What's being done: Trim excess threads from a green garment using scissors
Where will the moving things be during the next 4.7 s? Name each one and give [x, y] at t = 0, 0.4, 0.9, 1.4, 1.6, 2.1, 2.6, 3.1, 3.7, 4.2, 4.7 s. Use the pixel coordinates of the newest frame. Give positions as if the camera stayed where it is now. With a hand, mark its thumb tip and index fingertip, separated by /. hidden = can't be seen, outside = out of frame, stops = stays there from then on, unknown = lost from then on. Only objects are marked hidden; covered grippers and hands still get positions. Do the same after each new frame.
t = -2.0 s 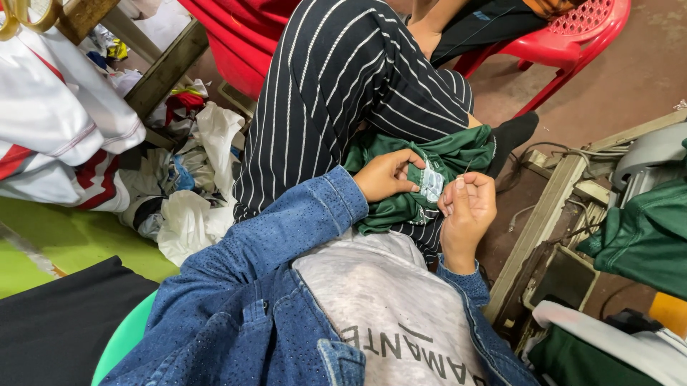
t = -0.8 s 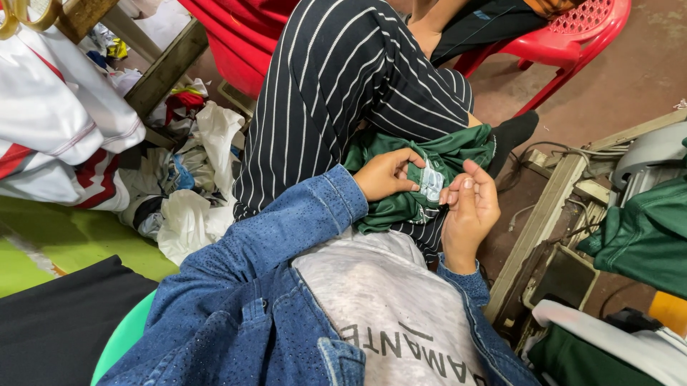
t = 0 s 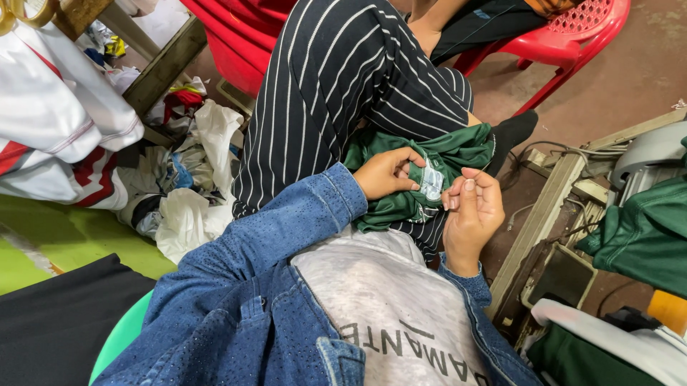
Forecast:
left hand: [416, 187]/[423, 165] [423, 172]/[423, 146] [417, 164]/[416, 139] [416, 161]/[414, 140] [416, 161]/[415, 140] [417, 160]/[414, 138] [416, 161]/[414, 138] [416, 162]/[414, 139] [417, 164]/[417, 139] [422, 165]/[416, 135] [424, 164]/[414, 136]
right hand: [469, 180]/[466, 170] [477, 178]/[470, 172] [455, 173]/[449, 165] [446, 176]/[439, 172] [445, 177]/[438, 173] [446, 177]/[439, 173] [446, 177]/[438, 174] [445, 177]/[438, 174] [442, 177]/[434, 173] [434, 173]/[431, 171] [433, 172]/[432, 172]

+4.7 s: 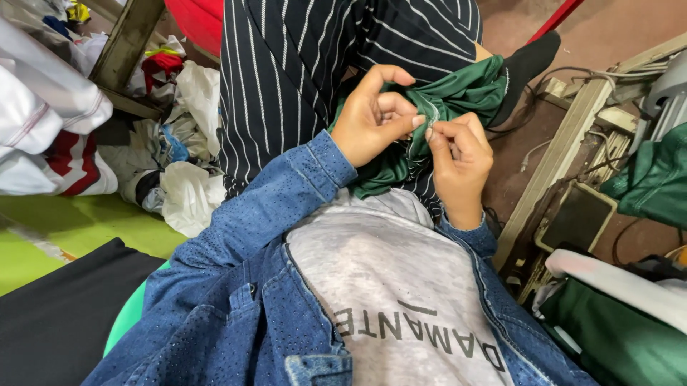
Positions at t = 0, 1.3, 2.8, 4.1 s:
left hand: [422, 120]/[408, 85] [420, 145]/[413, 114] [421, 136]/[409, 109] [414, 132]/[413, 112]
right hand: [434, 128]/[431, 128] [475, 108]/[468, 113] [446, 123]/[435, 129] [431, 132]/[428, 133]

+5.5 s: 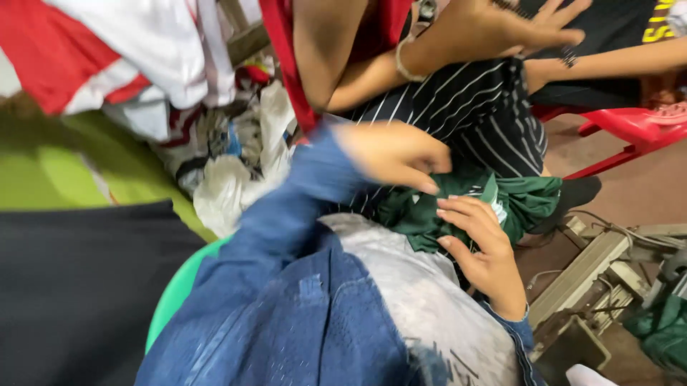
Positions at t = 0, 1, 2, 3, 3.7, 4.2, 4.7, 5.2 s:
green garment with white label: [472, 199] [472, 199] [472, 199] [491, 200] stops
gold-handled scissors: hidden outside [597, 241] [495, 240] [483, 237] [481, 232] [483, 232] [510, 235]
left hand: [431, 191]/[448, 172] outside [595, 187]/[580, 174] [464, 179]/[464, 173] [456, 170]/[460, 171] [453, 176]/[456, 178] [451, 177]/[455, 179] [458, 170]/[454, 175]
right hand: [444, 230]/[441, 214] [490, 226]/[479, 227] [540, 258]/[553, 250] [504, 256]/[489, 276] [500, 253]/[468, 264] [490, 252]/[465, 257] [490, 251]/[469, 259] [515, 259]/[487, 258]

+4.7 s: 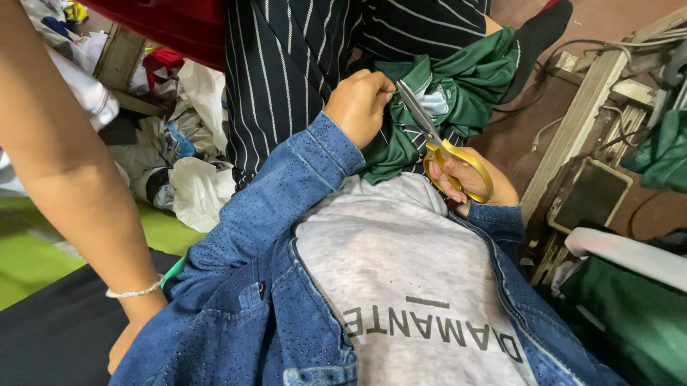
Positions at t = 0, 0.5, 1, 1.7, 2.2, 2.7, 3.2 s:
green garment with white label: [435, 99] [431, 103] [459, 85] stops
gold-handled scissors: [437, 143] [463, 136] [445, 144] [404, 118] [403, 121] [423, 134] [417, 154]
left hand: [385, 93]/[391, 93] [385, 83]/[384, 91] [451, 158]/[459, 154] [421, 112]/[426, 107] [425, 107]/[425, 108] [443, 136]/[445, 131] [427, 170]/[437, 165]
right hand: [449, 162]/[435, 176] [475, 162]/[450, 170] [435, 180]/[428, 175] [415, 174]/[412, 167] [419, 156]/[415, 161] [397, 188]/[391, 166] [423, 190]/[416, 164]

